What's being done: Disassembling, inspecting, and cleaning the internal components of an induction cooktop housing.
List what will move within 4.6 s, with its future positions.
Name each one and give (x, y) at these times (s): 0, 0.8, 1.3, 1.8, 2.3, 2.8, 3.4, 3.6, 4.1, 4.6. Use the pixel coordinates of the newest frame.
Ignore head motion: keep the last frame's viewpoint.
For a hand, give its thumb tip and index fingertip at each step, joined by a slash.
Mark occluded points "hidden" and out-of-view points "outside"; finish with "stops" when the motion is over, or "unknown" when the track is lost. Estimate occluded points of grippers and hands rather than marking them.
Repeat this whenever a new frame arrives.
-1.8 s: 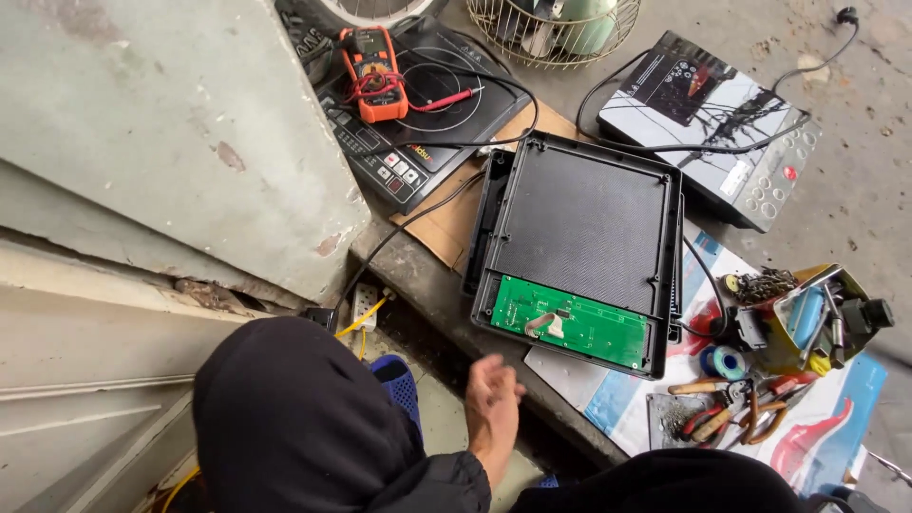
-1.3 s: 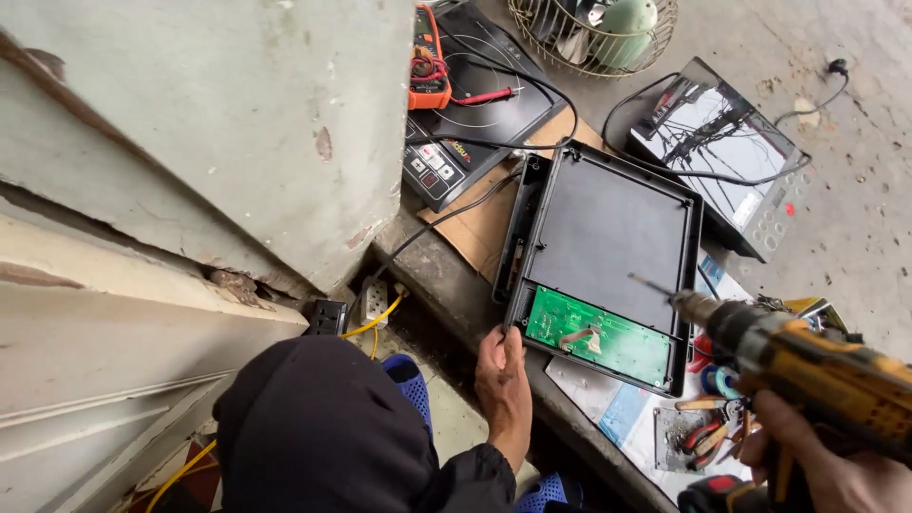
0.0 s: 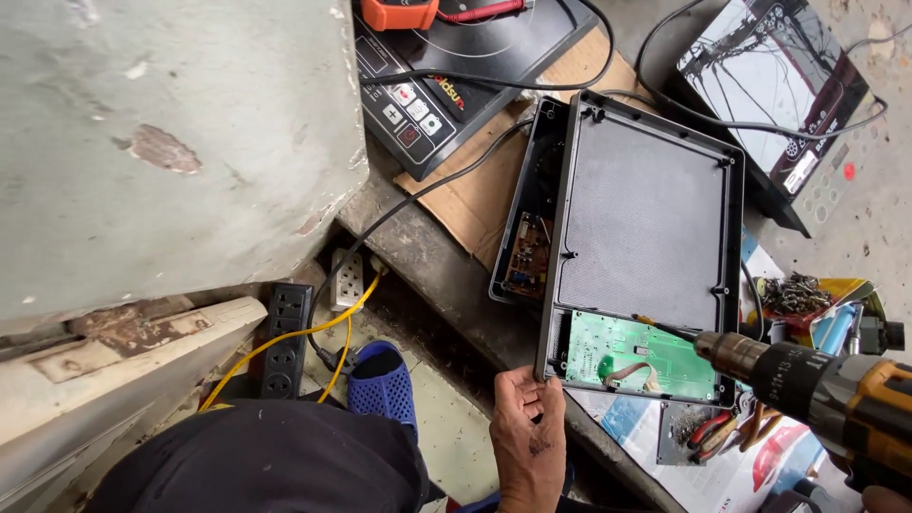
yellow and black cordless drill: hidden hidden (799, 401) (790, 402) (790, 400) (790, 399) (782, 368) (762, 364) (755, 345) (762, 351)
black cooktop cover with green circuit board: (644, 249) (647, 251) (642, 253) (647, 256) (651, 254) (652, 252) (653, 254) (656, 252) (660, 258) (664, 262)

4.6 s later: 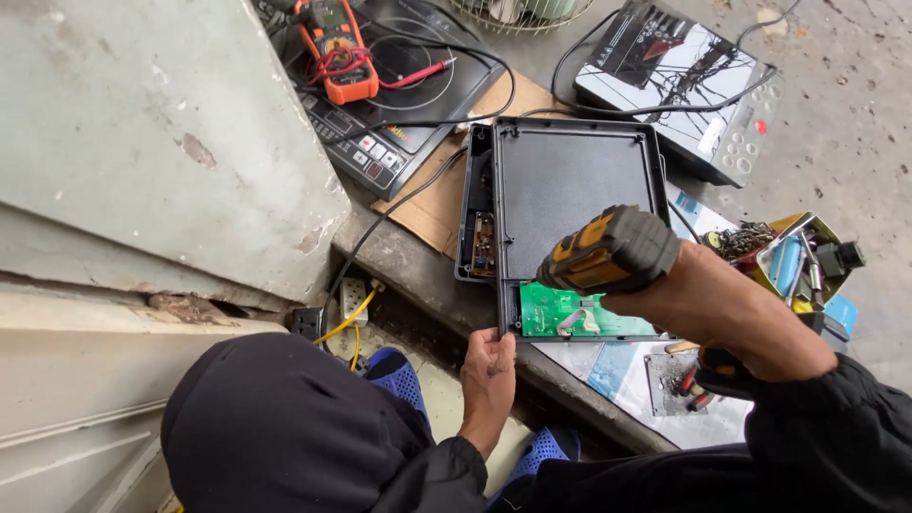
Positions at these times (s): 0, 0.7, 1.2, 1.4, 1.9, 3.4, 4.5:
yellow and black cordless drill: (610, 254) (606, 268) (629, 269) (630, 267) (651, 257) (695, 287) (675, 273)
left hand: (509, 338)/(503, 337) (521, 298)/(522, 282) (524, 292)/(520, 282) (528, 288)/(521, 278) (527, 264)/(524, 257) (563, 306)/(564, 294) (573, 297)/(580, 281)
right hand: (615, 311)/(611, 275) (597, 312)/(613, 295) (609, 311)/(630, 297) (613, 311)/(632, 299) (629, 307)/(646, 290) (683, 340)/(680, 302) (671, 327)/(665, 296)

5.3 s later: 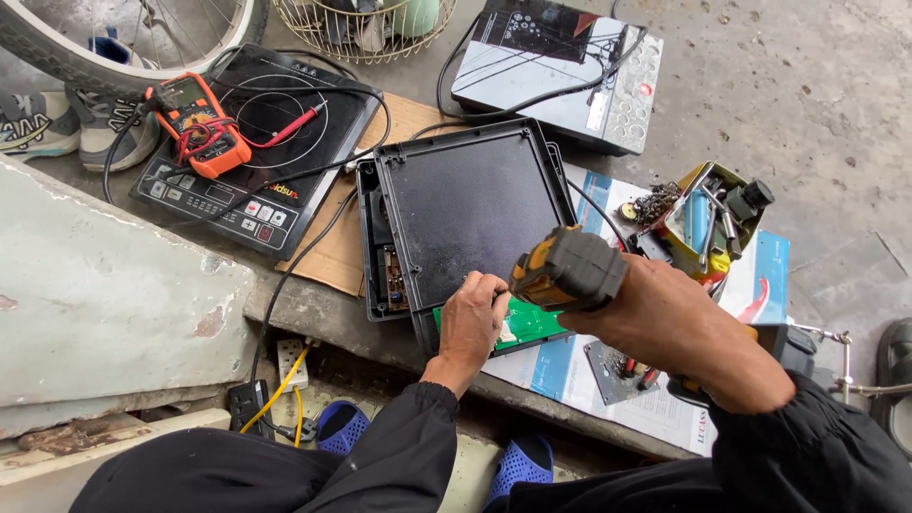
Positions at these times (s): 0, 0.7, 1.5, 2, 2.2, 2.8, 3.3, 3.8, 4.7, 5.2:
yellow and black cordless drill: (567, 271) (667, 259) (652, 245) (649, 243) (649, 246) (684, 271) (699, 307) (690, 305) (681, 311) (683, 308)
left hand: (503, 298)/(500, 291) (486, 283)/(488, 281) (500, 284)/(496, 286) (552, 283)/(557, 266) (558, 279)/(562, 266) (566, 273)/(559, 271) (463, 258)/(458, 256) (537, 303)/(540, 291) (564, 329)/(572, 305) (561, 331)/(570, 308)
right hand: (575, 329)/(574, 293) (648, 312)/(649, 278) (636, 302)/(638, 261) (633, 300)/(638, 265) (629, 302)/(638, 266) (664, 326)/(665, 286) (681, 364)/(680, 335) (675, 363)/(672, 334) stops

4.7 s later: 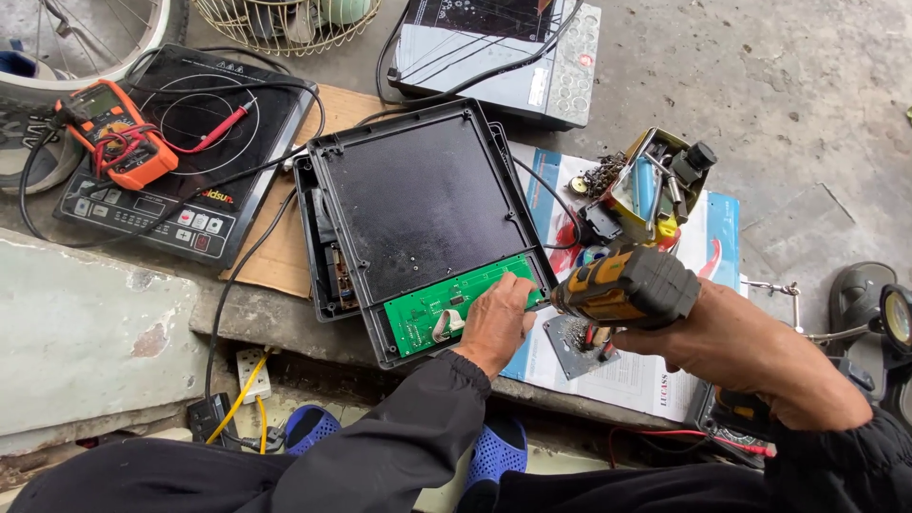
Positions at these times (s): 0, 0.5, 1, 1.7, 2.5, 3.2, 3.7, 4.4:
yellow and black cordless drill: (628, 288) (629, 285) (629, 295) (642, 326) (667, 302) (535, 355) (513, 350) (509, 353)
left hand: (525, 316)/(531, 290) (522, 317)/(528, 294) (520, 322)/(525, 297) (520, 321)/(526, 294) (530, 346)/(536, 318) (400, 379)/(403, 363) (408, 372)/(412, 358) (407, 373)/(410, 360)
right hand: (619, 343)/(618, 320) (621, 341)/(620, 316) (629, 350)/(619, 310) (663, 355)/(626, 294) (663, 352)/(665, 315) (525, 430)/(524, 373) (501, 425)/(502, 371) (501, 427)/(503, 372)

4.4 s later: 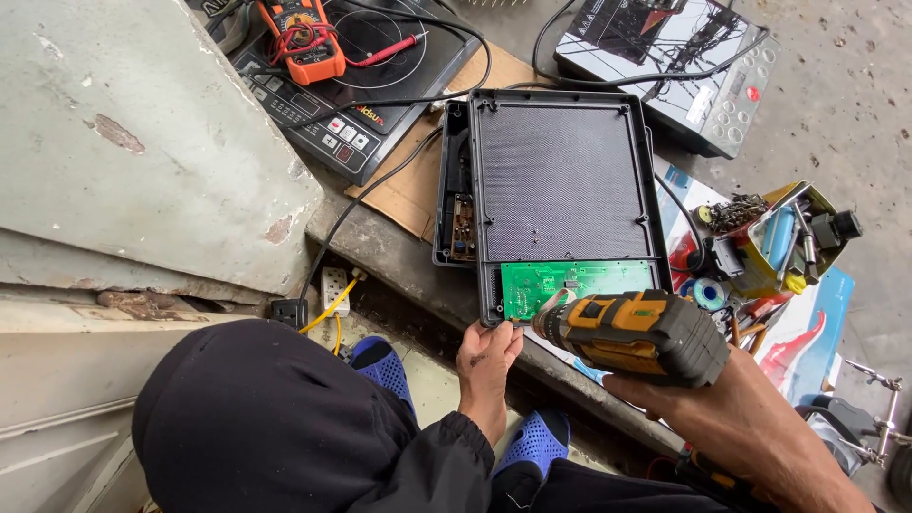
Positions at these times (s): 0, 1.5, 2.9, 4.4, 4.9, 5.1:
yellow and black cordless drill: (637, 335) (641, 337) (585, 279) (638, 290) (694, 322) (692, 321)
left hand: (504, 328)/(502, 318) (505, 328)/(503, 318) (492, 318)/(473, 291) (503, 291)/(498, 291) (525, 247)/(517, 248) (537, 312)/(539, 329)
right hand: (617, 399)/(619, 352) (619, 399)/(621, 351) (582, 338)/(578, 300) (623, 358)/(622, 312) (676, 376)/(671, 345) (671, 374)/(672, 346)

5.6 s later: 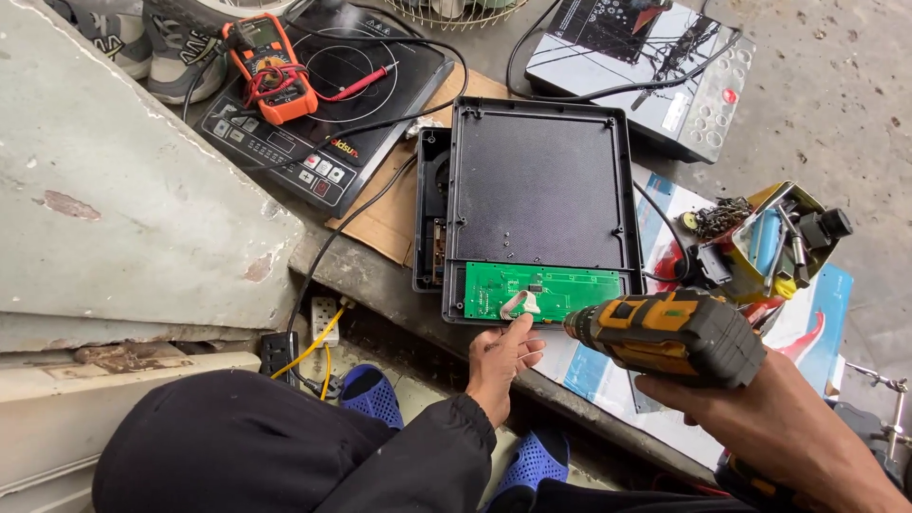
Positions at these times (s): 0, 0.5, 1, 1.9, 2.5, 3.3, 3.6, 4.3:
yellow and black cordless drill: (670, 336) (673, 337) (667, 334) (657, 323) (655, 328) (729, 362) (740, 371) (785, 351)
left hand: (525, 319)/(529, 332) (527, 319)/(535, 335) (528, 320)/(532, 337) (528, 318)/(532, 335) (528, 318)/(535, 335) (570, 329)/(554, 295) (574, 311)/(575, 296) (606, 315)/(598, 341)
right hand: (646, 394)/(654, 366) (650, 395)/(658, 363) (651, 392)/(653, 364) (655, 389)/(637, 354) (642, 386)/(642, 351) (712, 433)/(694, 388) (752, 463)/(697, 397) (751, 404)/(755, 364)

